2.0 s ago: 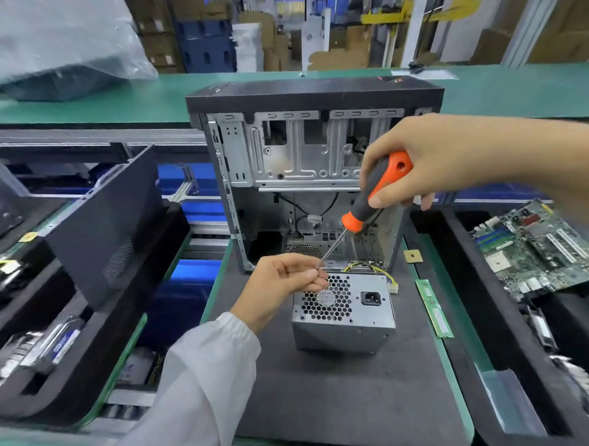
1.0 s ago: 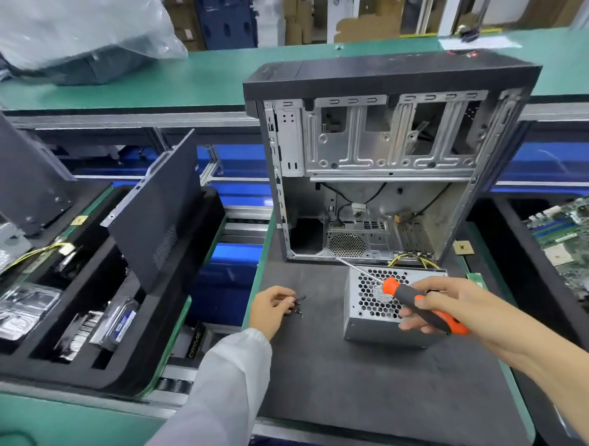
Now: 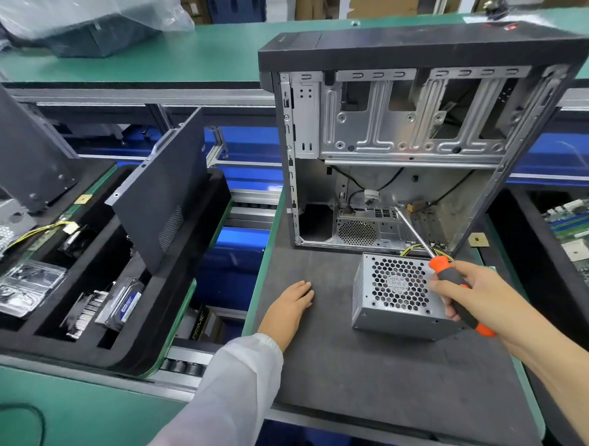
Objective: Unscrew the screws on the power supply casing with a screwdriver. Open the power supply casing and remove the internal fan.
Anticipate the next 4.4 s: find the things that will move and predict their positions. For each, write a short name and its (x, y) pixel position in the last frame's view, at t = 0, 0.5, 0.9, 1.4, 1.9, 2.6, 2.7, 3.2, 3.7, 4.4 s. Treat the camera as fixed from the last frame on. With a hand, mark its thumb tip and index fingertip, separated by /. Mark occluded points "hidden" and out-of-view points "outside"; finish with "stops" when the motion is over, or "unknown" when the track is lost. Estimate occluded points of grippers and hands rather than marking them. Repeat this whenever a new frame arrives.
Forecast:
orange and black screwdriver: (445, 270) (342, 299) (310, 292) (305, 302) (316, 310) (325, 299) (355, 281) (474, 266) (483, 287) (484, 368)
power supply unit: (410, 297) (410, 297) (410, 297) (410, 297) (410, 297) (410, 297) (410, 297) (412, 297) (416, 308) (417, 333)
grey metal power supply cover: (398, 325) (398, 325) (398, 325) (398, 325) (398, 325) (398, 325) (398, 325) (405, 324) (407, 272) (413, 317)
bunch of small screws: hidden hidden hidden (296, 325) (294, 341) stops
left hand: (303, 297)/(312, 278) (298, 314)/(304, 308) (290, 324)/(298, 321) (291, 337)/(296, 331) (292, 345)/(293, 337) (279, 298)/(291, 297) (300, 276)/(315, 280) (389, 263)/(374, 278) (394, 299)/(382, 276) (423, 354)/(389, 294)
right hand: (430, 283)/(433, 289) (331, 316)/(331, 314) (303, 307)/(297, 299) (298, 316)/(293, 313) (307, 324)/(299, 320) (316, 312)/(313, 312) (343, 293)/(342, 295) (441, 275)/(469, 271) (450, 301)/(465, 297) (461, 370)/(465, 325)

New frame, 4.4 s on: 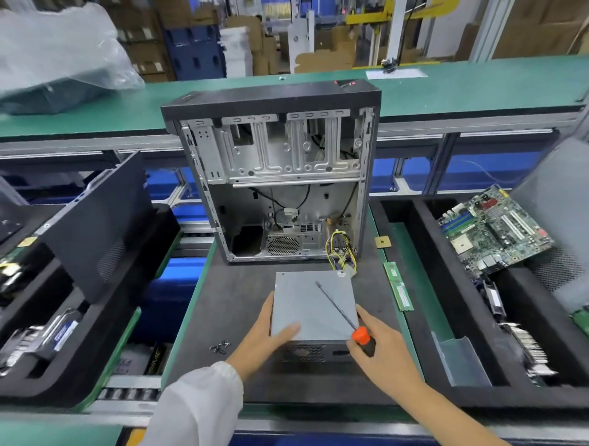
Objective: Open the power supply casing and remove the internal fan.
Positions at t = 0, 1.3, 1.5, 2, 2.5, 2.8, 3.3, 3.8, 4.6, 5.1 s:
orange and black screwdriver: (362, 337) (281, 230) (252, 222) (228, 246) (241, 259) (282, 270) (350, 298) (357, 307) (357, 299) (357, 299)
grey metal power supply cover: (314, 305) (235, 233) (228, 226) (225, 269) (239, 292) (230, 290) stops
small black cooling fan: hidden (299, 335) (299, 335) (299, 335) (299, 335) (299, 335) (299, 335) (299, 335) (303, 332) (301, 307)
left hand: (305, 328)/(287, 287) (194, 219)/(218, 229) (197, 265)/(194, 232) (183, 249)/(187, 257) (201, 277)/(202, 275) (269, 282)/(270, 286) (310, 333)/(304, 331) (312, 337)/(303, 334) (311, 318)/(302, 323) (292, 272)/(297, 277)
right hand: (346, 341)/(347, 304) (288, 233)/(289, 234) (264, 229)/(283, 244) (252, 261)/(252, 262) (263, 275)/(261, 273) (295, 281)/(299, 286) (345, 297)/(350, 301) (352, 309)/(359, 310) (299, 324)/(305, 326) (312, 282)/(317, 295)

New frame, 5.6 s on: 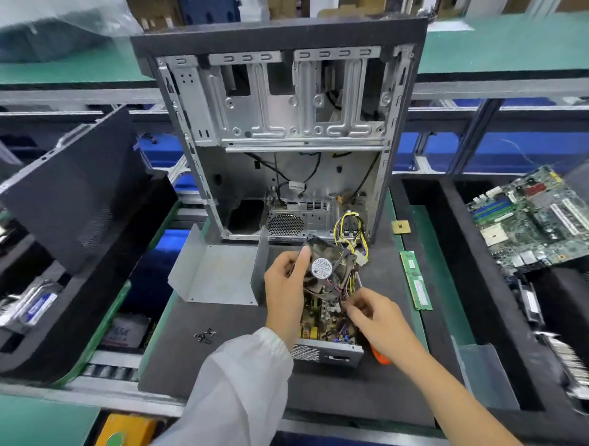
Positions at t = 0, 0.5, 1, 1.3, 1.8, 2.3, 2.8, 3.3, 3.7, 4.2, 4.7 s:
left hand: (305, 248)/(313, 263) (306, 247)/(315, 268) (308, 248)/(316, 266) (309, 249)/(318, 267) (309, 250)/(320, 267) (311, 253)/(322, 268) (311, 251)/(320, 270) (312, 252)/(323, 269) (312, 251)/(321, 271) stops
right hand: (350, 310)/(345, 311) (350, 329)/(346, 326) (347, 332)/(364, 328) (345, 333)/(360, 328) (343, 334)/(345, 333) (347, 331)/(350, 330) (352, 330)/(352, 333) (352, 333)/(352, 336) (354, 335)/(356, 338) (353, 341)/(354, 342) (354, 341)/(353, 342)

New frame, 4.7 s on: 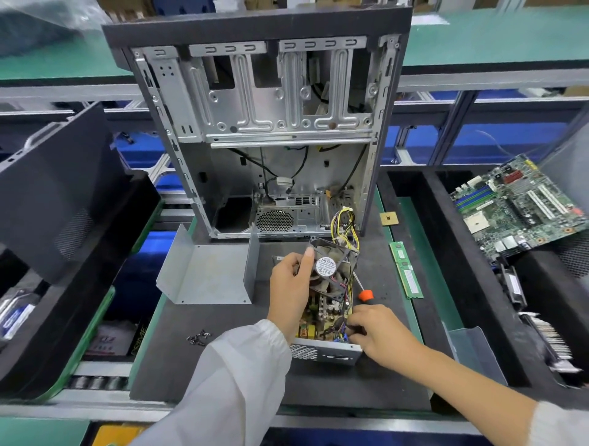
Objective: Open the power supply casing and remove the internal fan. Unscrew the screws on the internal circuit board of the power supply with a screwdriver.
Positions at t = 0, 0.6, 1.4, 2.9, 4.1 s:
orange and black screwdriver: (366, 296) (366, 296) hidden (362, 297) (291, 228)
power supply unit: (325, 317) (325, 317) (325, 317) (314, 312) (308, 314)
small black cooling fan: (326, 267) (309, 254) (196, 248) (205, 268) (205, 268)
left hand: (309, 247)/(316, 268) (291, 242)/(312, 259) (185, 253)/(183, 244) (281, 255)/(288, 244) (307, 245)/(316, 238)
right hand: (350, 332)/(349, 334) (366, 309)/(369, 307) (229, 254)/(225, 246) (358, 294)/(374, 287) (310, 237)/(319, 226)

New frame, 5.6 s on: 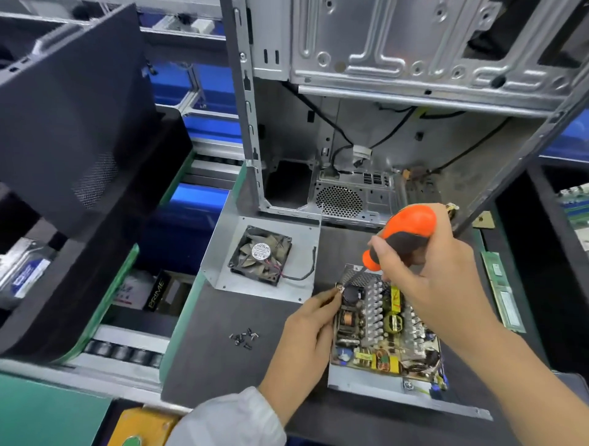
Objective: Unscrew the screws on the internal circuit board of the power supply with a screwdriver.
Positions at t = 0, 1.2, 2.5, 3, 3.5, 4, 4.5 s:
orange and black screwdriver: (387, 248) (371, 252) (366, 237) (368, 237) (363, 250) stops
left hand: (324, 315)/(342, 287) (324, 315)/(344, 293) (365, 264)/(380, 247) (372, 262)/(383, 245) (369, 261)/(388, 238) (370, 265)/(386, 249) (373, 265)/(395, 246)
right hand: (366, 240)/(397, 231) (355, 251)/(383, 236) (346, 243)/(359, 222) (341, 240)/(384, 208) (385, 234)/(340, 241) (358, 239)/(366, 222) (350, 270)/(376, 225)

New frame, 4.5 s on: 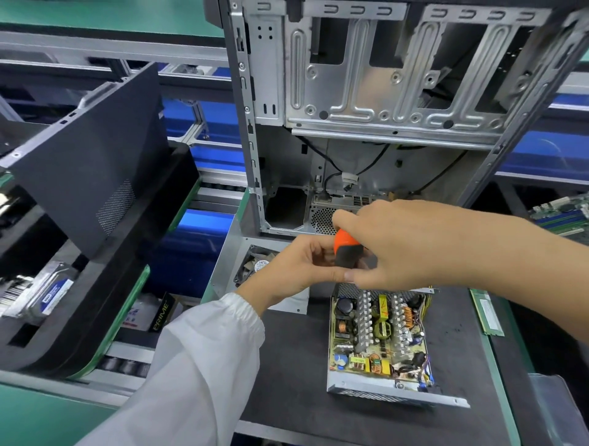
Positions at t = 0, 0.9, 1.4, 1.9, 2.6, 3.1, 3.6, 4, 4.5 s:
orange and black screwdriver: (345, 256) (344, 266) (337, 254) (335, 256) (334, 251) (334, 256) (333, 255) (340, 257) (335, 251)
left hand: (357, 273)/(372, 256) (356, 279)/(364, 268) (354, 282)/(360, 274) (345, 278)/(354, 268) (347, 281)/(355, 270) (344, 278)/(355, 266) (347, 280)/(356, 264) (345, 275)/(358, 257) (343, 274)/(355, 259)
right hand: (335, 275)/(354, 238) (333, 248)/(340, 235) (316, 247)/(345, 236) (312, 273)/(326, 241) (315, 243)/(333, 232) (311, 263)/(321, 236) (308, 275)/(324, 244) (330, 273)/(325, 246) (312, 269)/(331, 237)

